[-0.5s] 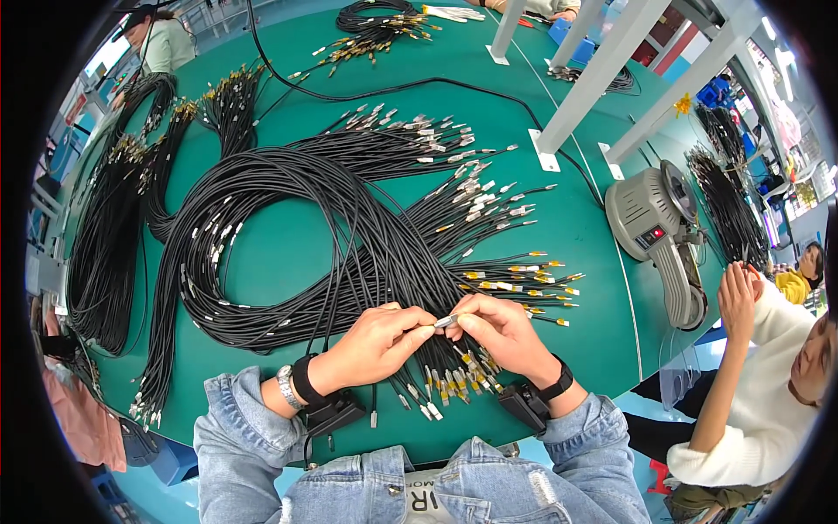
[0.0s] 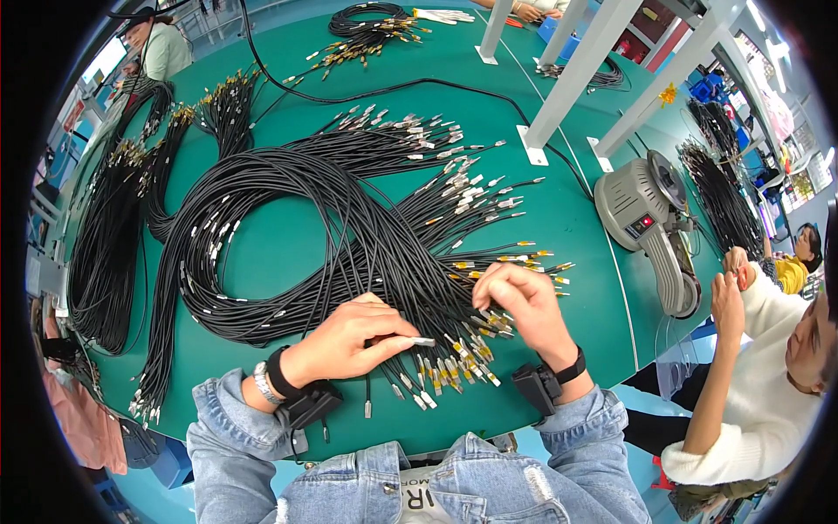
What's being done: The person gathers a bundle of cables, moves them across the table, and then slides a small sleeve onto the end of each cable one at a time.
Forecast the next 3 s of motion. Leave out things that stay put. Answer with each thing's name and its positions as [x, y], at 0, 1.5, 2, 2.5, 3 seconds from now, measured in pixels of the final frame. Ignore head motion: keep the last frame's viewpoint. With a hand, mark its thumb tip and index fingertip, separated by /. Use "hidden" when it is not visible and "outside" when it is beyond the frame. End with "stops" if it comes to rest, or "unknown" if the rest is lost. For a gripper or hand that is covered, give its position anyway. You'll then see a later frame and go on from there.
single black cable with metal connector: [416, 341] [382, 387] hidden hidden hidden
left hand: [410, 345]/[411, 340] [355, 350]/[366, 335] [304, 292]/[319, 257] [320, 182]/[348, 157] [325, 180]/[326, 159]
right hand: [483, 293]/[475, 305] [441, 384]/[427, 370] [471, 343]/[462, 310] [409, 267]/[424, 217] [403, 269]/[421, 215]

